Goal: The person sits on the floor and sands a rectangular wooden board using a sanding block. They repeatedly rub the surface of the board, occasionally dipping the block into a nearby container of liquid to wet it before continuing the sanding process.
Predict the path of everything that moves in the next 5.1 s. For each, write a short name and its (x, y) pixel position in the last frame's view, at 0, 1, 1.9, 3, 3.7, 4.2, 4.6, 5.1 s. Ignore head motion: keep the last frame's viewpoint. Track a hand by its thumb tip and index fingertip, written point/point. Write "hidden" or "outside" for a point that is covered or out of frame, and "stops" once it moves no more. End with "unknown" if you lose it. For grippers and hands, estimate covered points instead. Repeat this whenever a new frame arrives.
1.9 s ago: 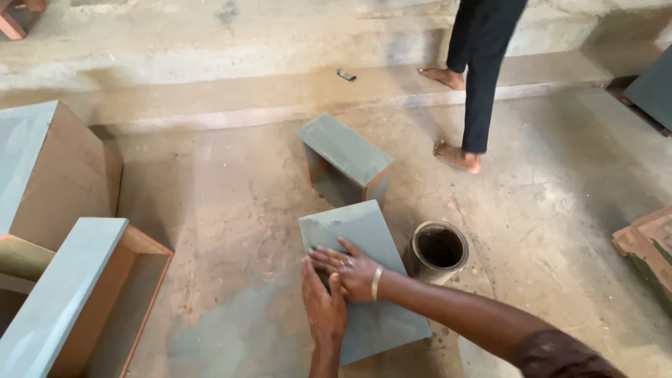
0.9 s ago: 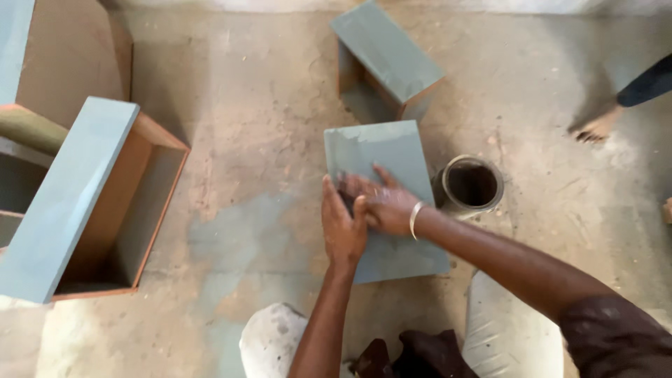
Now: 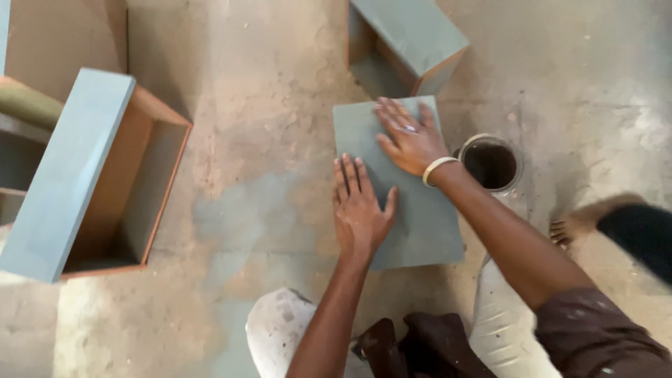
small dark sanding pad: hidden (342, 109) hidden (378, 222) (365, 184) (363, 253) (391, 247) (416, 243)
left hand: (392, 189)/(354, 161) (394, 191)/(353, 158) (394, 193)/(359, 160) (337, 174)/(351, 154) (327, 162)/(347, 141) (365, 167)/(359, 141) (393, 187)/(375, 151) (387, 185)/(374, 151)
right hand: (377, 139)/(372, 107) (360, 144)/(351, 114) (381, 149)/(388, 117) (387, 249)/(376, 209) (374, 243)/(363, 201) (378, 302)/(360, 247) (411, 305)/(393, 253) (419, 305)/(405, 252)

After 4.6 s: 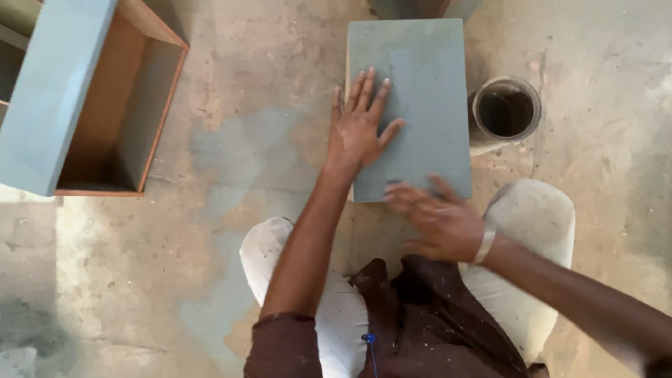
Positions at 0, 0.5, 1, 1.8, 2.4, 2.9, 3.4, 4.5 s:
small dark sanding pad: (395, 187) (421, 185) (460, 183) hidden hidden (382, 200) hidden hidden
left hand: (401, 125)/(385, 83) (395, 124)/(384, 84) (389, 118)/(385, 86) (391, 115)/(386, 85) (392, 115)/(381, 80) (395, 118)/(382, 84) (380, 115)/(380, 88) (402, 114)/(381, 77)
right hand: (410, 245)/(396, 193) (417, 245)/(409, 192) (431, 239)/(426, 185) (421, 240)/(415, 197) (442, 231)/(426, 215) (418, 228)/(399, 205) (396, 232)/(407, 179) (422, 101)/(434, 43)

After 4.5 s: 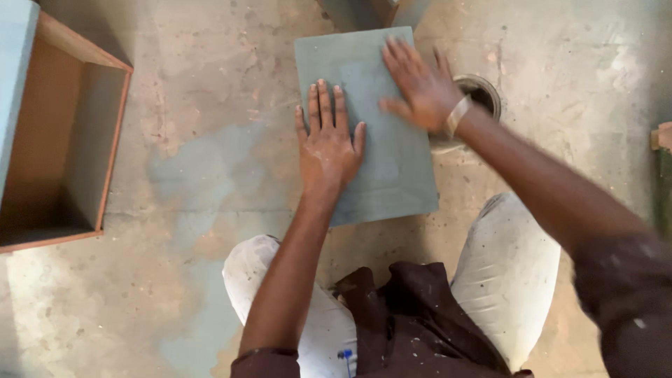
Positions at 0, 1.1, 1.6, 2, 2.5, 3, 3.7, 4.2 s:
blue-grey painted wooden drawer with wide front board: (368, 125) (367, 122) (380, 122) (377, 119) (382, 117) (384, 108) (381, 112) (377, 109)
left hand: (361, 124)/(335, 88) (355, 119)/(337, 84) (345, 122)/(341, 86) (340, 120)/(335, 85) (304, 110)/(291, 88) (270, 98)/(299, 80) (288, 73)/(292, 59) (331, 79)/(322, 71)
right hand: (378, 109)/(385, 49) (381, 183)/(390, 115) (372, 165)/(364, 111) (353, 102)/(343, 52) (339, 110)/(324, 66) (349, 157)/(331, 112) (357, 194)/(333, 154) (345, 177)/(331, 133)

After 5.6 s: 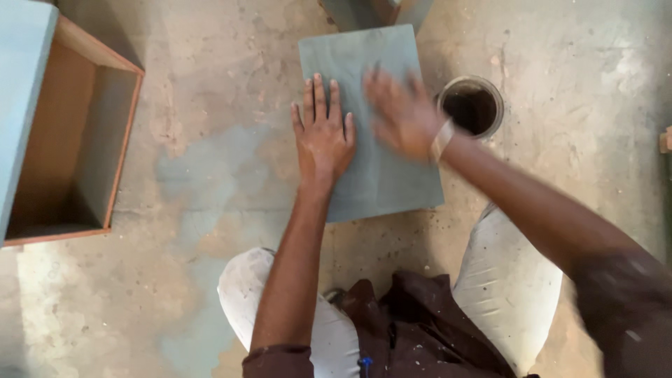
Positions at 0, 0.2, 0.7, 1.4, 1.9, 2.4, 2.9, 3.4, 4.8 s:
left hand: (349, 115)/(332, 80) (345, 114)/(331, 80) (332, 110)/(322, 83) (345, 108)/(317, 74) (374, 126)/(337, 84) stops
right hand: (374, 130)/(364, 82) (395, 188)/(371, 152) (376, 180)/(350, 145) (341, 88)/(322, 56) (361, 84)/(348, 52) (387, 73)/(377, 40) (381, 70)/(368, 35) (372, 71)/(364, 41) (398, 160)/(392, 115)

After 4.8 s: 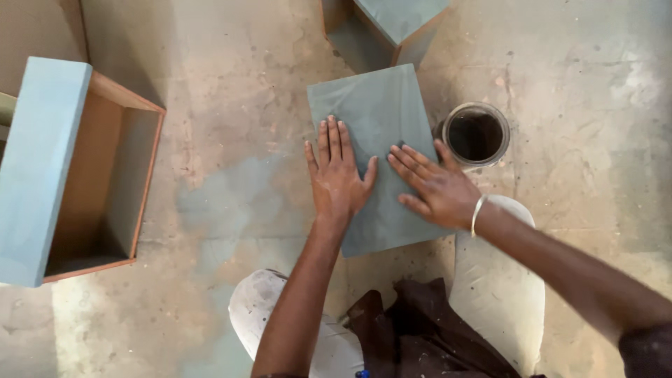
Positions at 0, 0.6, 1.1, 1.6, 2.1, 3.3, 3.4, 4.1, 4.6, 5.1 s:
blue-grey painted wooden drawer with wide front board: (379, 159) (379, 161) (384, 157) (389, 150) (389, 144) (389, 150) (389, 153) (384, 151) (384, 149) (364, 157)
small dark sanding pad: (401, 149) hidden hidden hidden hidden hidden hidden hidden (463, 216) (436, 215)
left hand: (373, 159)/(337, 123) (368, 160)/(356, 125) (360, 155)/(347, 125) (322, 145)/(318, 125) (317, 149)/(315, 122) (365, 149)/(345, 120) (364, 149)/(346, 120) (370, 152)/(357, 120) (375, 150)/(359, 118) (389, 147)/(359, 111)
right hand: (400, 190)/(392, 147) (403, 168)/(392, 126) (382, 156)/(368, 114) (358, 136)/(342, 100) (343, 128)/(324, 98) (404, 135)/(407, 94) (406, 180)/(407, 135) (396, 272)/(385, 234) (445, 257)/(441, 220) (445, 238)/(449, 205)

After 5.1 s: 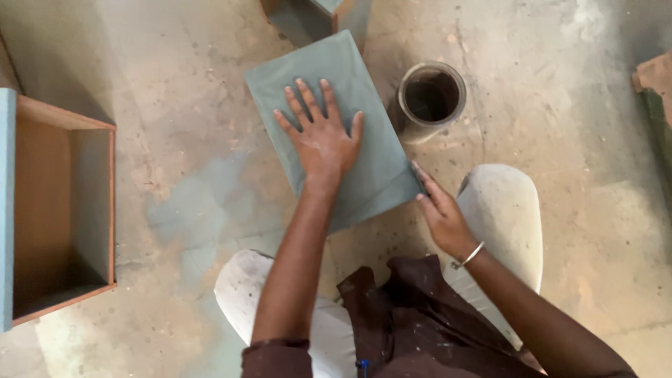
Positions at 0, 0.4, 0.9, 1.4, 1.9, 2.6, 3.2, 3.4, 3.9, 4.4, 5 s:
blue-grey painted wooden drawer with wide front board: (335, 130) (338, 129) (342, 128) (334, 122) (345, 131) (349, 126) (344, 118) (341, 111) (341, 111) (345, 117) (346, 120)
small dark sanding pad: (417, 176) (361, 29) (366, 29) hidden hidden (355, 173) (318, 140) (302, 117) (258, 54) (408, 155) hidden
left hand: (358, 115)/(320, 82) (363, 113)/(328, 77) (365, 110)/(332, 73) (359, 121)/(355, 83) (323, 107)/(302, 74) (308, 109)/(299, 81) (265, 100)/(243, 76) (234, 98)/(241, 79) (224, 91)/(235, 80) (326, 100)/(306, 67) (324, 104)/(304, 70)
right hand: (429, 197)/(428, 164) (364, 53)/(365, 22) (363, 48)/(366, 18) (426, 187)/(419, 146) (335, 100)/(330, 44) (384, 229)/(355, 181) (351, 183)/(317, 139) (298, 113)/(280, 61) (271, 118)/(249, 67) (402, 191)/(385, 156) (371, 137)/(367, 82)

